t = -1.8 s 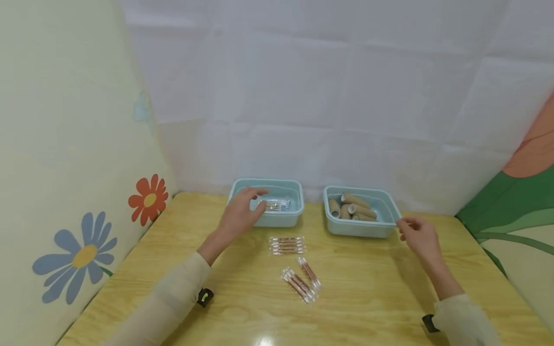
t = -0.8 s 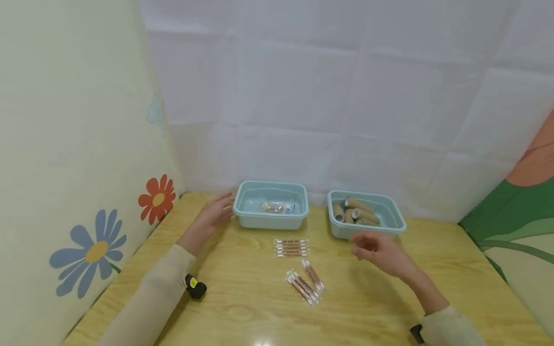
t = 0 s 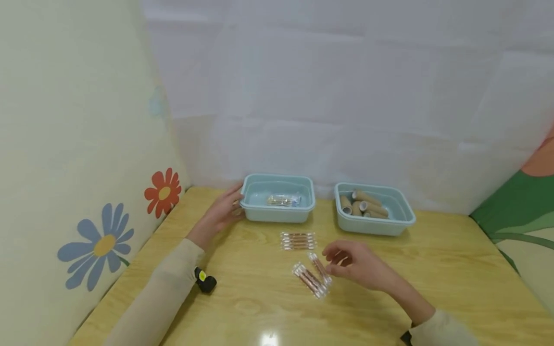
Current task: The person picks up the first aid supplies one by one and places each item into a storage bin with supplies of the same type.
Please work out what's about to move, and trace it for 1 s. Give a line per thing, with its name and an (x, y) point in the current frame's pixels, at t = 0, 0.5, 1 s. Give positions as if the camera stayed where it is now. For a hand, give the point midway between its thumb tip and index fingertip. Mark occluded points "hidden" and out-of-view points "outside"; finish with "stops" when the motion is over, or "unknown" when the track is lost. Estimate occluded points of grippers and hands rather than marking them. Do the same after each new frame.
right hand: (306, 261) (302, 268) (301, 273)

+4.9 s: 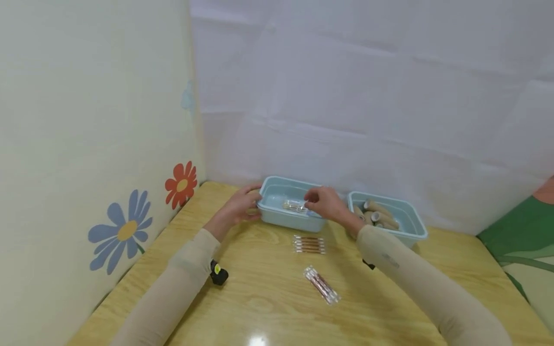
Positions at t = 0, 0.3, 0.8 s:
right hand: (286, 202) (290, 203) (294, 215)

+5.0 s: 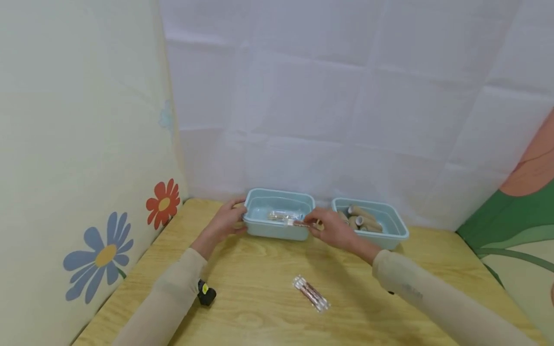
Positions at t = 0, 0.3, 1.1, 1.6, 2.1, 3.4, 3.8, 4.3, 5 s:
wide packet of brown iodine swabs: (300, 223) (299, 218) (289, 212) (281, 210) (282, 216) hidden hidden hidden hidden
right hand: (288, 226) (286, 220) (275, 213) (269, 213) (269, 209) (278, 228) (284, 241) (291, 259) (292, 283)

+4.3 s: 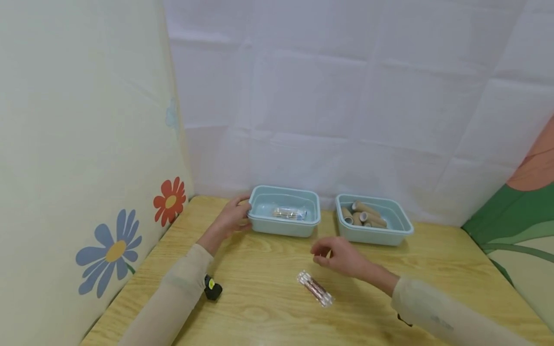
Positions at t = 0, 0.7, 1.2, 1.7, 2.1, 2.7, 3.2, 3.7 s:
clear packet of red-brown iodine swabs: (315, 288) (315, 287) (315, 289) (315, 286) (316, 287) (317, 284) (318, 265) (315, 236)
right hand: (295, 254) (296, 279) (297, 285) (296, 285) (295, 285) (295, 280) (298, 262) (292, 233)

